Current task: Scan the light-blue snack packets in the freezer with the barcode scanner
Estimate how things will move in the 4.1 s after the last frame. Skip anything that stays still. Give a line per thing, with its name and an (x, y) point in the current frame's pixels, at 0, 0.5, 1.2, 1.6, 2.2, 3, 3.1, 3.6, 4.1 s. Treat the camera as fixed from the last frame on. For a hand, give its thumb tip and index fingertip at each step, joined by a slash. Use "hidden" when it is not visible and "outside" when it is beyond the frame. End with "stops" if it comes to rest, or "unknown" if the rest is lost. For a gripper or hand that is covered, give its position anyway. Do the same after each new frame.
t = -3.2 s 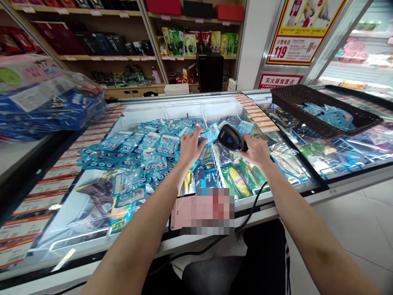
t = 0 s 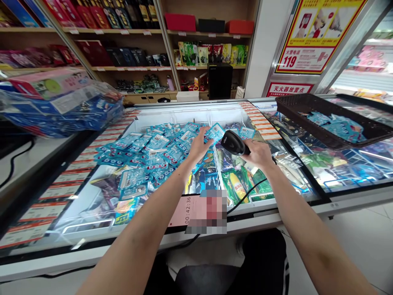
black barcode scanner: (233, 143) (233, 143) (233, 142) (233, 143) (236, 141) (259, 128) (260, 128) (257, 129) (247, 134)
light-blue snack packet: (216, 133) (216, 134) (217, 134) (216, 134) (214, 137) (230, 131) (230, 131) (228, 134) (219, 138)
light-blue snack packet: (247, 133) (247, 133) (247, 133) (247, 133) (247, 133) (247, 133) (247, 133) (246, 136) (238, 145)
left hand: (213, 140)/(211, 129) (214, 141)/(213, 129) (215, 141)/(213, 129) (212, 140)/(212, 127) (210, 140)/(217, 141) (237, 146)/(237, 141) (237, 144)/(236, 139) (241, 149)/(240, 145) (224, 145)/(217, 138)
right hand: (242, 151)/(243, 143) (240, 152)/(242, 144) (240, 151)/(243, 144) (241, 152)/(243, 144) (243, 150)/(245, 143) (259, 138)/(266, 136) (260, 137)/(267, 136) (258, 139)/(264, 137) (251, 145)/(257, 140)

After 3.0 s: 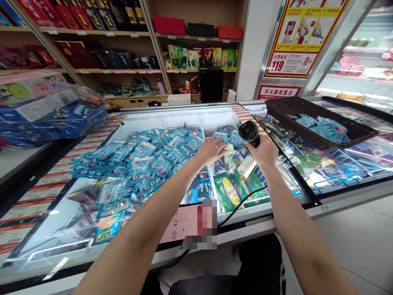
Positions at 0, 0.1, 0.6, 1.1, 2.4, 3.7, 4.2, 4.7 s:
black barcode scanner: (249, 133) (250, 132) (247, 134) (237, 139) (227, 146) (237, 139) stops
light-blue snack packet: (220, 137) (220, 136) (218, 140) (209, 144) (208, 139) hidden hidden hidden
light-blue snack packet: (236, 139) (236, 139) (236, 143) (225, 155) (225, 155) (225, 155) (225, 155) (227, 158)
left hand: (227, 151)/(228, 146) (228, 150)/(227, 144) (232, 155)/(231, 151) (214, 151)/(207, 144) (203, 145)/(202, 137) (210, 150)/(209, 148) (215, 152)/(210, 148) (232, 167)/(226, 155)
right hand: (249, 143)/(256, 141) (251, 142)/(257, 141) (248, 144)/(255, 142) (242, 150)/(247, 145) (233, 156)/(238, 149) (240, 150)/(247, 144) (243, 148)/(248, 143) (243, 148)/(249, 143)

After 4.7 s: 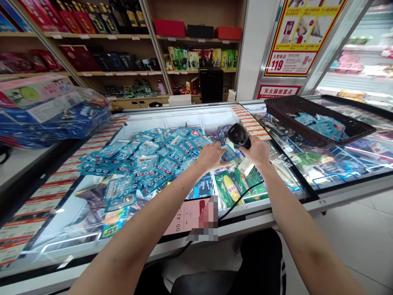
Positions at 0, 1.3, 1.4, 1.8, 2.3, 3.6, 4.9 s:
black barcode scanner: (239, 136) (229, 143) (228, 144) (227, 144) (226, 145) (226, 146) hidden
light-blue snack packet: (227, 153) (206, 140) (206, 141) (207, 141) (207, 140) (207, 140) (200, 147)
left hand: (232, 164)/(226, 153) (203, 145)/(202, 136) (204, 145)/(202, 136) (204, 145)/(203, 136) (203, 145)/(203, 136) (203, 145)/(202, 135) (159, 189)/(161, 170)
right hand: (243, 146)/(248, 141) (235, 153)/(239, 146) (234, 153)/(238, 147) (233, 153)/(237, 147) (232, 155)/(235, 147) (233, 155)/(235, 147) (207, 162)/(203, 147)

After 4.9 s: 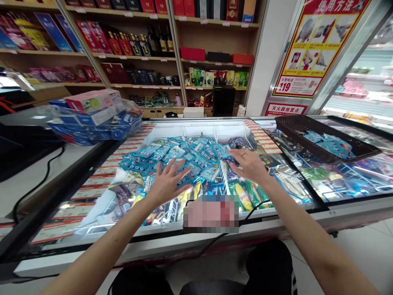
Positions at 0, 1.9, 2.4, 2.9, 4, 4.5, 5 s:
black barcode scanner: hidden (251, 172) (241, 163) (224, 154) (204, 147) (207, 146) (215, 146)
light-blue snack packet: (224, 152) (224, 152) (224, 152) hidden (223, 147) (227, 143) (235, 143)
left hand: (190, 185)/(193, 169) (188, 159)/(194, 191) (212, 190)/(212, 196) unknown
right hand: (232, 165)/(228, 153) (232, 151)/(224, 181) (241, 178)/(251, 168) (220, 171)/(231, 161) (225, 150)/(234, 144) (232, 147)/(234, 145) (238, 145)/(244, 141)

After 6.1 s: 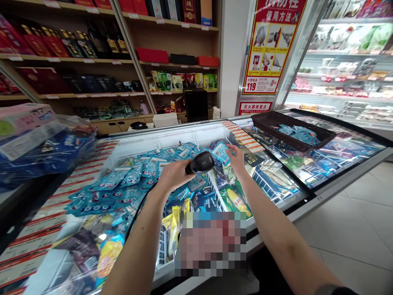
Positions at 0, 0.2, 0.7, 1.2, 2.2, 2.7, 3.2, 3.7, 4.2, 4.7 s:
light-blue snack packet: (222, 153) (223, 154) (233, 154) stops
light-blue snack packet: hidden hidden hidden hidden (214, 161) (221, 156) (221, 148) stops
right hand: (228, 150)/(226, 146) (228, 149)/(227, 146) (240, 151)/(240, 147) (238, 154)/(240, 147) (213, 166)/(214, 156) (225, 149)/(228, 150) stops

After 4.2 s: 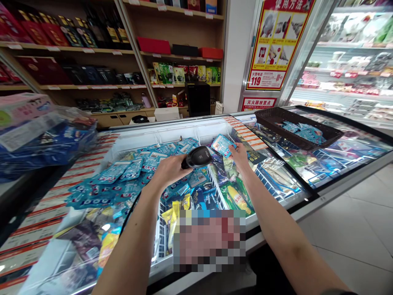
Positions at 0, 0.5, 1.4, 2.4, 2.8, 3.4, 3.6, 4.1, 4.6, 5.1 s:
black barcode scanner: (198, 157) (199, 158) (198, 157) (188, 151) (187, 152) (190, 154) (191, 156) (195, 157) stops
light-blue snack packet: hidden hidden hidden (209, 159) (212, 158) (215, 153) (221, 149) (218, 150) (218, 150) (222, 146)
left hand: (190, 168)/(189, 164) (191, 168)/(191, 162) (191, 167)/(189, 163) (184, 164)/(181, 155) (184, 163)/(180, 156) (184, 166)/(182, 160) (185, 166)/(183, 161) (188, 167)/(187, 163) stops

